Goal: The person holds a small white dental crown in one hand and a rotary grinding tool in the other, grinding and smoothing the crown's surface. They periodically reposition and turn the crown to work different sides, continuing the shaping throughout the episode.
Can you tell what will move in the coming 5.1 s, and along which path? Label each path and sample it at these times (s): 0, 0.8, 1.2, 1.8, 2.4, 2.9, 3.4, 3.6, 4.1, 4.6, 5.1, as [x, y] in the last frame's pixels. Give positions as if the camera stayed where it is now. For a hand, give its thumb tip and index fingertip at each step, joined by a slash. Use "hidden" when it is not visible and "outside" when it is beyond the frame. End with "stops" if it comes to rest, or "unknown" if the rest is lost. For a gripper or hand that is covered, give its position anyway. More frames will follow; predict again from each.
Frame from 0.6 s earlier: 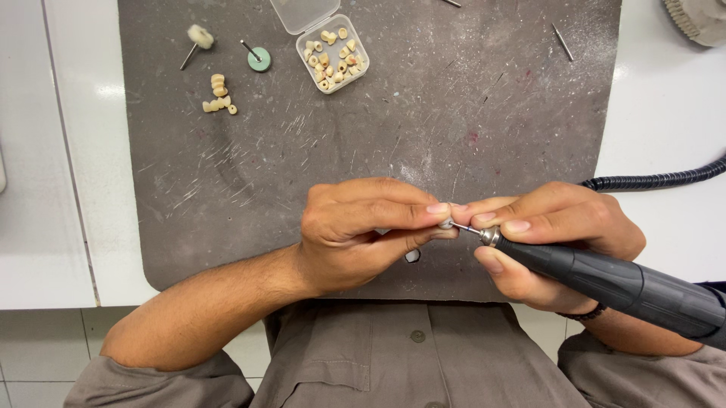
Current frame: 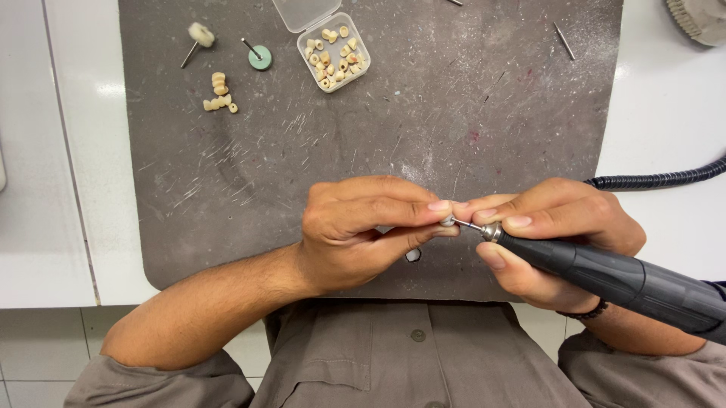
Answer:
small white dental crown: [447, 221] [447, 206] [447, 204] [444, 205] [444, 204] [444, 202] [444, 203] [443, 203] [444, 206] stops
black rotary grinding tool: [601, 277] [606, 268] [604, 268] [598, 267] [600, 266] [597, 267] [599, 267] [597, 267] [600, 268] [606, 259] [605, 259]
left hand: [438, 230]/[439, 210] [441, 216]/[440, 191] [442, 214]/[440, 191] [439, 214]/[438, 192] [440, 213]/[438, 191] [437, 213]/[437, 188] [437, 214]/[436, 189] [436, 213]/[437, 188] [437, 215]/[435, 190] [439, 220]/[437, 198] [439, 219]/[437, 200]
right hand: [485, 244]/[517, 219] [492, 231]/[521, 207] [488, 230]/[520, 203] [486, 230]/[515, 204] [484, 228]/[515, 202] [483, 231]/[513, 205] [483, 228]/[514, 201] [480, 231]/[511, 204] [484, 228]/[515, 204] [491, 229]/[515, 205] [485, 230]/[511, 205]

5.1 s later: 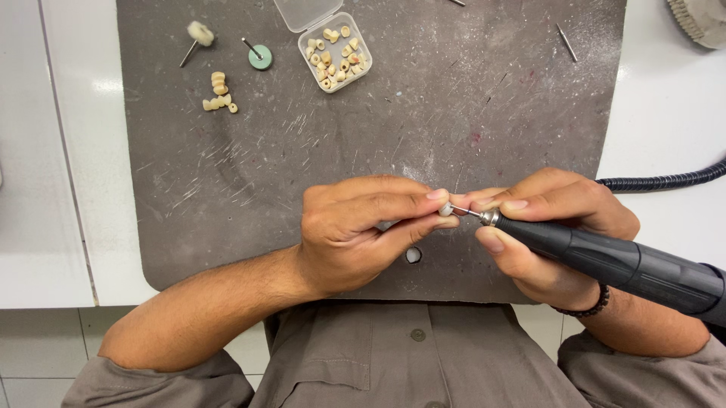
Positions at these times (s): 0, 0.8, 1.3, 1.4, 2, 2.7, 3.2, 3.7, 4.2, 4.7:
small white dental crown: [446, 210] [444, 209] [444, 206] [445, 206] [445, 207] [443, 205] [435, 192] [449, 190] [443, 195] [444, 198]
black rotary grinding tool: [605, 260] [603, 258] [600, 265] [597, 268] [600, 263] [597, 263] [596, 268] [596, 258] [588, 266] [595, 255]
left hand: [439, 218]/[437, 199] [438, 218]/[439, 197] [436, 215]/[435, 193] [436, 216]/[435, 192] [437, 217]/[435, 195] [435, 216]/[433, 194] [433, 202]/[423, 181] [435, 205]/[440, 193] [432, 209]/[440, 177] [433, 212]/[438, 193]
right hand: [484, 230]/[511, 204] [486, 230]/[511, 204] [484, 233]/[512, 207] [482, 233]/[513, 206] [484, 229]/[514, 202] [482, 231]/[509, 205] [488, 227]/[517, 201] [486, 210]/[516, 189] [479, 224]/[513, 197] [481, 219]/[507, 194]

